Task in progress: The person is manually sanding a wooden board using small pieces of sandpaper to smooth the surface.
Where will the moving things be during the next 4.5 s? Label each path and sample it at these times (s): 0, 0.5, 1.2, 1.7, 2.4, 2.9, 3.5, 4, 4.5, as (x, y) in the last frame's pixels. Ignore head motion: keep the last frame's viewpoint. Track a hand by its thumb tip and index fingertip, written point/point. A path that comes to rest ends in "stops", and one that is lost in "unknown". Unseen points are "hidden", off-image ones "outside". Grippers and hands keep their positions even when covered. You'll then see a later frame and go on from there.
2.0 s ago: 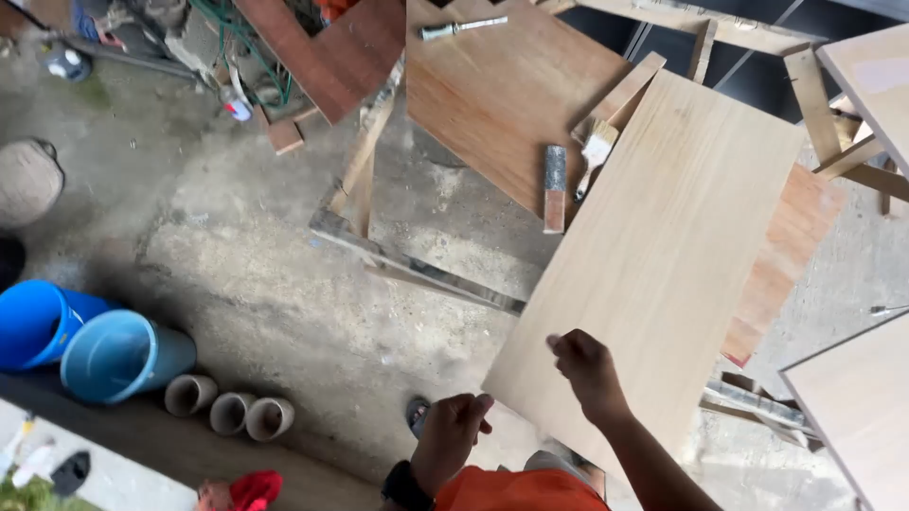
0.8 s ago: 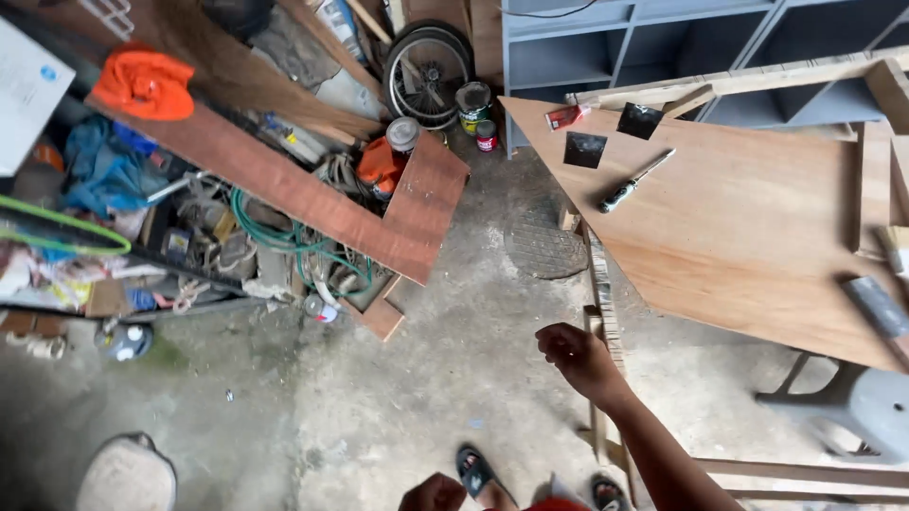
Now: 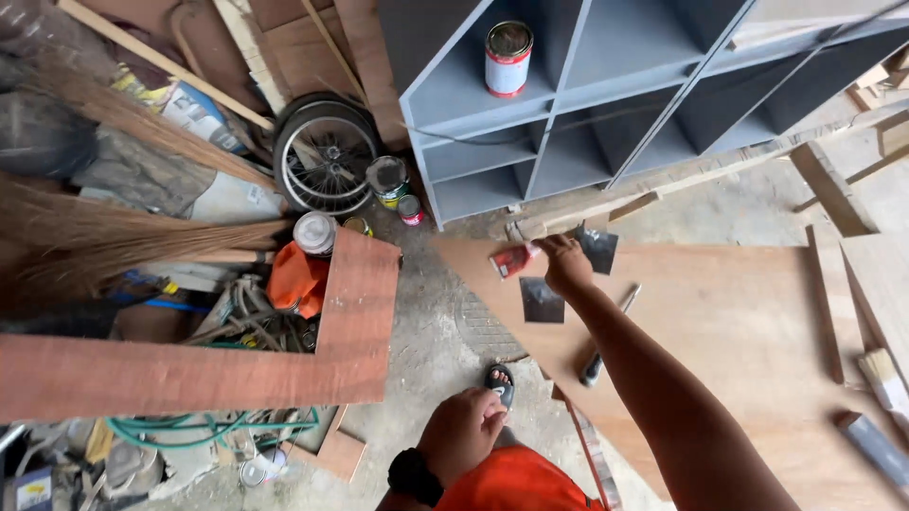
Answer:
red squeeze tube: (513, 260) hidden hidden (580, 307) (571, 308) (557, 287) (579, 296) (613, 316) (649, 339)
small translucent tube cap: hidden hidden hidden hidden (609, 314) (629, 326) (652, 339) (652, 339) hidden
dark square metal scraper: (598, 250) (598, 250) (598, 250) (598, 250) (598, 250) (598, 250) (598, 250) (596, 256) (597, 226)
left hand: (502, 416)/(494, 415) (506, 275)/(515, 244) (536, 269)/(562, 244) (564, 316)/(569, 309) (574, 319)/(568, 309) (565, 305)/(569, 295) (594, 305)/(606, 289) (584, 259)/(565, 252) (591, 229)/(586, 224)
right hand: (564, 262)/(533, 241) (534, 260)/(533, 257) (544, 258)/(547, 257) (589, 304)/(596, 294) (597, 320)/(607, 303) (634, 355)/(646, 352) (554, 289)/(566, 287) (599, 319)/(605, 315) (650, 334)/(648, 324)

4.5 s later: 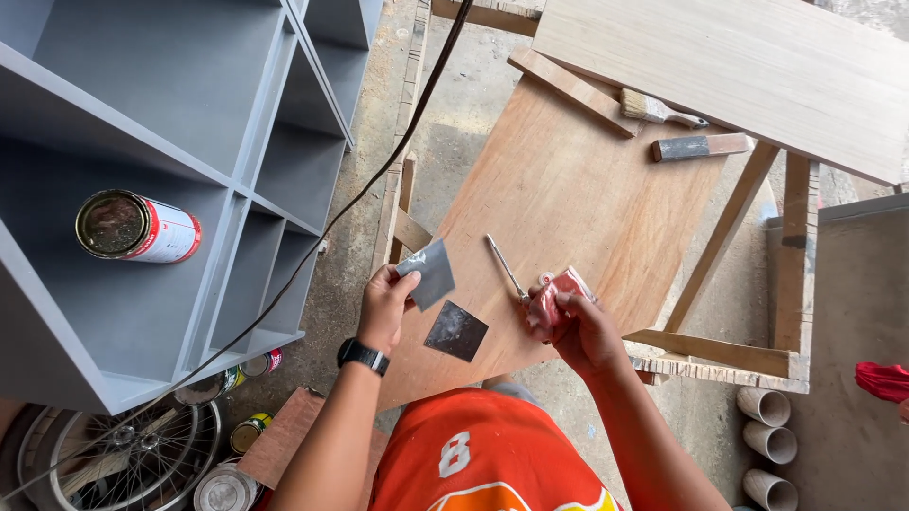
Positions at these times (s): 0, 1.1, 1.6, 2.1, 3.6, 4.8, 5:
red squeeze tube: (558, 301) (542, 281) (539, 285) (535, 290) (549, 278) (461, 316) (465, 304)
dark square metal scraper: (426, 274) (456, 334) (453, 336) (457, 339) (455, 336) (434, 306) (434, 301)
left hand: (421, 272)/(413, 273) (455, 309)/(461, 310) (453, 310)/(459, 311) (458, 314)/(465, 314) (456, 310)/(459, 313) (427, 281)/(439, 283) (425, 273)/(437, 274)
right hand: (554, 297)/(542, 288) (523, 280)/(520, 269) (517, 279)/(518, 273) (514, 281)/(513, 280) (533, 278)/(527, 275) (546, 285)/(536, 266) (543, 291)/(538, 277)

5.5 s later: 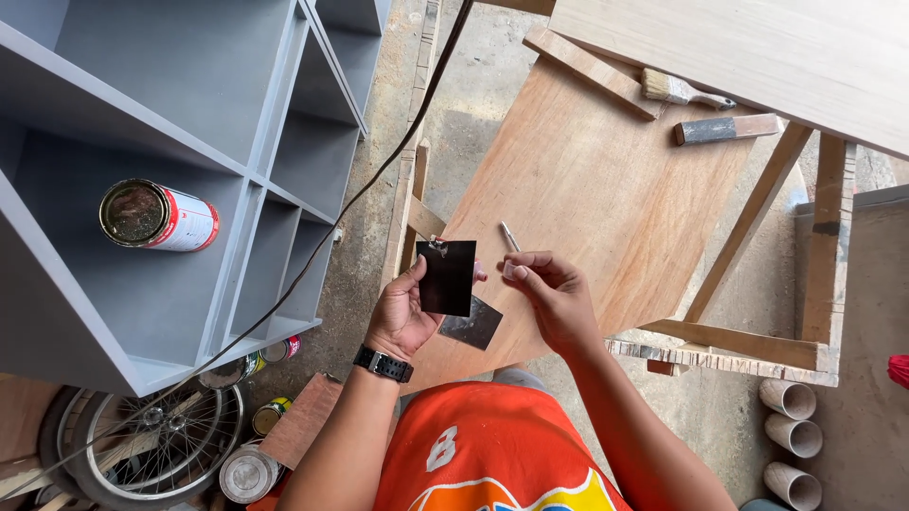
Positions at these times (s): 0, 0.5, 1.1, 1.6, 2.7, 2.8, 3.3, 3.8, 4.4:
red squeeze tube: (479, 273) (486, 270) (493, 278) (475, 296) (213, 304) (171, 297) (149, 290) (125, 283) (125, 283)
small translucent tube cap: (510, 268) (496, 273) (501, 281) hidden (241, 299) (195, 294) (171, 289) (145, 284) (145, 284)
dark square metal scraper: (446, 277) (453, 269) (459, 277) (448, 287) (318, 405) (309, 406) (359, 357) (432, 288) (468, 327)
dark square metal scraper: (473, 324) (473, 324) (473, 324) (473, 324) (473, 324) (473, 324) (473, 324) (466, 315) (685, 361)
left hand: (431, 249)/(449, 247) (426, 254)/(445, 252) (433, 258)/(448, 258) (421, 269)/(435, 269) (288, 418)/(318, 393) (282, 419)/(308, 396) (356, 374)/(360, 350) (425, 300)/(427, 282) (463, 328)/(465, 318)
right hand: (515, 269)/(512, 261) (501, 285)/(501, 261) (510, 268)/(503, 280) (492, 288)/(486, 282) (262, 287)/(275, 287) (224, 283)/(235, 285) (386, 310)/(382, 313) (466, 346)/(484, 298) (697, 354)/(700, 359)

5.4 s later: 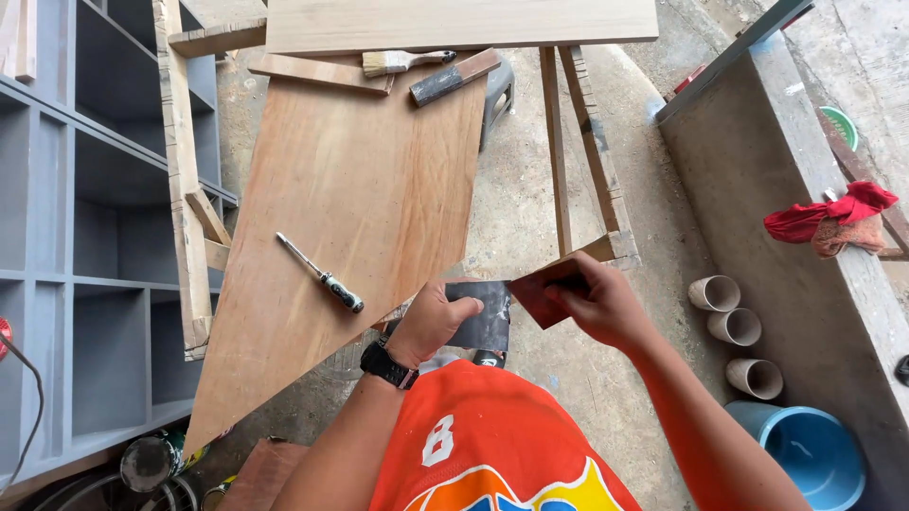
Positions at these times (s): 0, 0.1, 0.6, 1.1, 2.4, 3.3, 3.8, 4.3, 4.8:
dark square metal scraper: (477, 314) (475, 310) (472, 306) (466, 300) (505, 338) (493, 347) (478, 338) (448, 338) (448, 330)
dark square metal scraper: (548, 292) (537, 294) (534, 300) (536, 308) (565, 296) (567, 349) (525, 346) (500, 332) (502, 328)
left hand: (481, 304)/(488, 289) (475, 304)/(484, 291) (463, 298)/(470, 288) (460, 290)/(461, 284) (504, 334)/(509, 307) (491, 332)/(497, 320) (478, 322)/(477, 316) (446, 318)/(451, 312) (447, 315)/(453, 306)
right hand: (550, 290)/(547, 273) (541, 293)/(538, 275) (536, 294)/(537, 283) (534, 297)/(539, 290) (579, 307)/(552, 285) (573, 336)/(553, 321) (560, 343)/(518, 341) (535, 346)/(486, 344) (530, 349)/(487, 340)

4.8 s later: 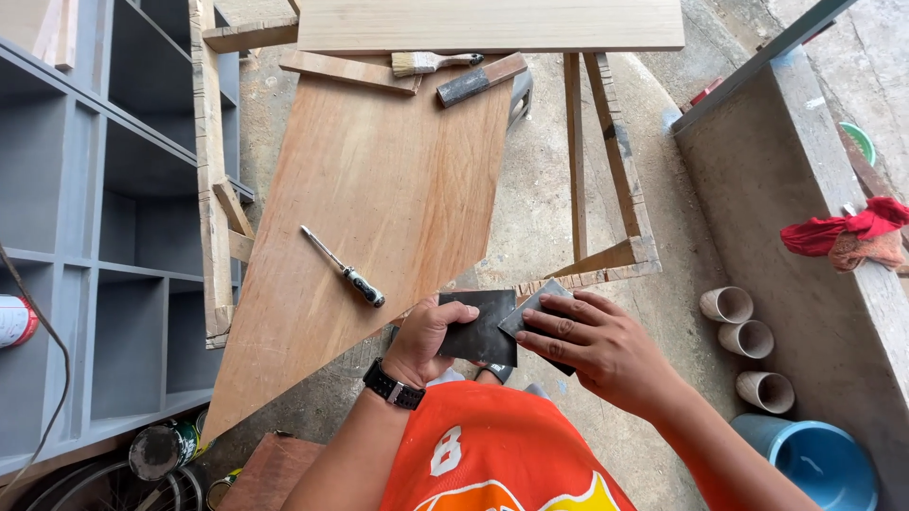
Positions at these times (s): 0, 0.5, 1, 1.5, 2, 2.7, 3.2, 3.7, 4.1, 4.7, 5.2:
dark square metal scraper: (477, 326) (492, 328) (507, 330) (514, 334) (521, 325) (520, 269) (549, 249) (694, 269) (770, 277) (806, 275) (805, 284)
dark square metal scraper: (541, 322) (560, 328) (574, 329) (581, 329) (594, 326) (592, 272) (629, 249) (809, 273) (882, 273) (890, 278) (865, 272)
left hand: (477, 311)/(482, 303) (491, 311)/(492, 306) (507, 315)/(505, 308) (515, 316)/(512, 310) (522, 311)/(522, 306) (522, 253)/(524, 255) (555, 230)/(560, 230) (698, 250)/(699, 247) (773, 257)/(766, 251) (822, 264)/(827, 250) (822, 273)/(828, 257)
right hand: (561, 347)/(519, 337) (575, 349)/(534, 343) (589, 352)/(552, 343) (595, 349)/(558, 343) (604, 351)/(570, 342) (598, 302)/(570, 284) (633, 285)/(604, 262) (801, 308)/(782, 285) (873, 312)/(859, 290) (903, 282)/(897, 265) (886, 275)/(877, 259)

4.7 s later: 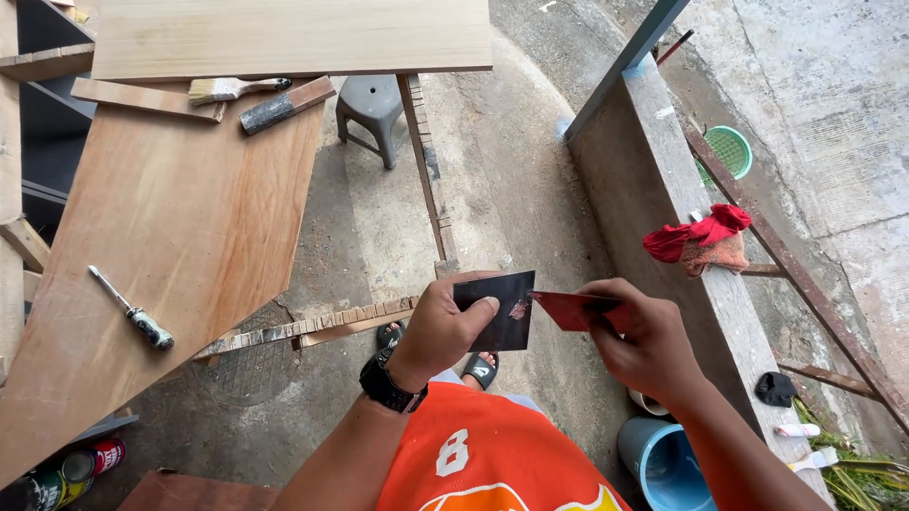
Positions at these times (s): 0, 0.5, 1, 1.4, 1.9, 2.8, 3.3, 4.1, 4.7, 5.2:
dark square metal scraper: (494, 311) (497, 319) (504, 312) (497, 276) (535, 291) (524, 295) (522, 316) (512, 307) (525, 295) (528, 306)
dark square metal scraper: (575, 311) (567, 303) (557, 308) (598, 298) (591, 298) (594, 274) (600, 294) (590, 329) (578, 295) (613, 289)
left hand: (504, 301)/(518, 284) (508, 309)/(524, 290) (507, 302)/(521, 289) (502, 264)/(508, 249) (532, 282)/(536, 260) (518, 283)/(523, 257) (530, 300)/(540, 283) (505, 298)/(514, 287) (525, 283)/(530, 272) (529, 292)/(539, 264)
right hand: (590, 314)/(576, 298) (587, 305)/(573, 290) (572, 308)/(567, 300) (598, 303)/(579, 289) (597, 334)/(592, 310) (610, 293)/(597, 268) (621, 297)/(615, 268) (604, 324)/(592, 305) (585, 335)/(575, 309) (611, 299)/(601, 267)

